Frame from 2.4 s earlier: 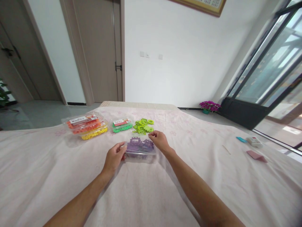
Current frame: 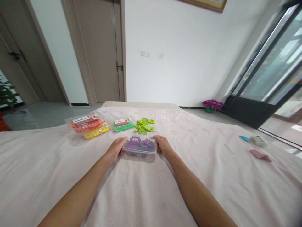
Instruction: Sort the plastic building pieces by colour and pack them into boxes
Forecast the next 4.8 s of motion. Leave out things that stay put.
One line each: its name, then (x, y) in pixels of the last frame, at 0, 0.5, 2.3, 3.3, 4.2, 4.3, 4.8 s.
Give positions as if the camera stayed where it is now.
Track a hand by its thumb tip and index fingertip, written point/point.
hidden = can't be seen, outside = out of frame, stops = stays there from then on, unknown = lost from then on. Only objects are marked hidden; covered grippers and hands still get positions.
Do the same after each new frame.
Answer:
clear box of purple pieces: (140, 149) (141, 149) (113, 138) (115, 136) stops
clear plastic box base: hidden hidden hidden outside (129, 205) (135, 195) (137, 165)
clear lid with white label: hidden hidden hidden outside (127, 171) (133, 165) (138, 148)
left hand: (129, 138)/(126, 144) (129, 143)/(127, 143) (97, 136)/(92, 132) outside (105, 222)/outside (113, 216)/(123, 217) (121, 162)/(119, 176)
right hand: (154, 136)/(153, 139) (153, 136)/(153, 140) (148, 146)/(145, 144) (148, 146)/(145, 145) (148, 142)/(145, 144) (151, 140)/(145, 143) (148, 144)/(146, 142)

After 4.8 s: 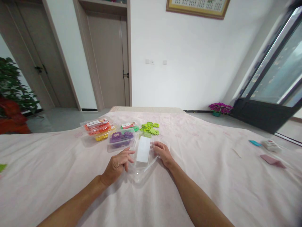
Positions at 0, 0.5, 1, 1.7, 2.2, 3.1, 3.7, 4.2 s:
clear plastic box base: (143, 165) (139, 163) (138, 170) (152, 164) (161, 119) (149, 126) (158, 131) (147, 130)
clear lid with white label: (143, 149) (142, 148) (138, 149) (122, 139) (120, 139) (121, 140) (124, 141) (118, 138)
pile of lime green pieces: (150, 129) (150, 129) (150, 129) (150, 129) (150, 129) (148, 133) (155, 145) (151, 147)
left hand: (128, 161)/(127, 173) (124, 151)/(127, 150) (129, 149)/(128, 152) (118, 146)/(120, 150) (116, 143)/(116, 149) (117, 143)/(118, 149) (120, 144)/(120, 150) (115, 142)/(114, 145)
right hand: (152, 146)/(151, 145) (154, 147)/(154, 146) (151, 140)/(148, 140) (165, 149)/(157, 148) (165, 122)/(170, 112) (162, 128)/(154, 121) (175, 132)/(166, 124) (157, 130)/(151, 122)

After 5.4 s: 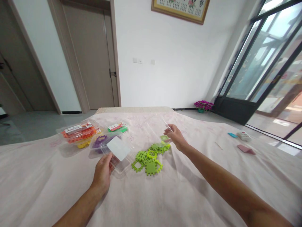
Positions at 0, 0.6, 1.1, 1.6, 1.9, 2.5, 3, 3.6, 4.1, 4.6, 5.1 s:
clear plastic box base: (157, 131) (146, 162) (149, 160) (135, 169) (135, 169) (133, 162) stops
clear lid with white label: (118, 149) (106, 152) (106, 173) (92, 181) (83, 186) stops
pile of lime green pieces: (151, 158) (153, 151) (155, 139) stops
lime green gear-edged piece: hidden hidden hidden hidden hidden (161, 147) (160, 147) (132, 155) (138, 163) (138, 162) (137, 159)
left hand: (113, 153)/(115, 153) (100, 155)/(100, 159) (104, 167)/(102, 168) unknown
right hand: (167, 136)/(166, 127) (155, 151)/(154, 147) (157, 146)/(158, 148) (142, 145)/(143, 147) (156, 141)/(154, 140) (160, 146)/(164, 140) (161, 146)/(161, 141) (138, 150)/(136, 148) (146, 145)/(144, 144) (143, 152)/(143, 159) (136, 156)/(142, 159)

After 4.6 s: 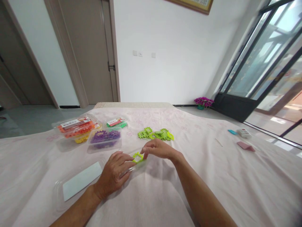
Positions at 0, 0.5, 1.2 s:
lime green gear-edged piece: (138, 158) (136, 155) (128, 157)
left hand: (129, 170)/(136, 165) (131, 167)/(130, 149) (126, 162)/(126, 156)
right hand: (143, 149)/(143, 155) (136, 153)/(142, 155) (166, 137)/(168, 129)

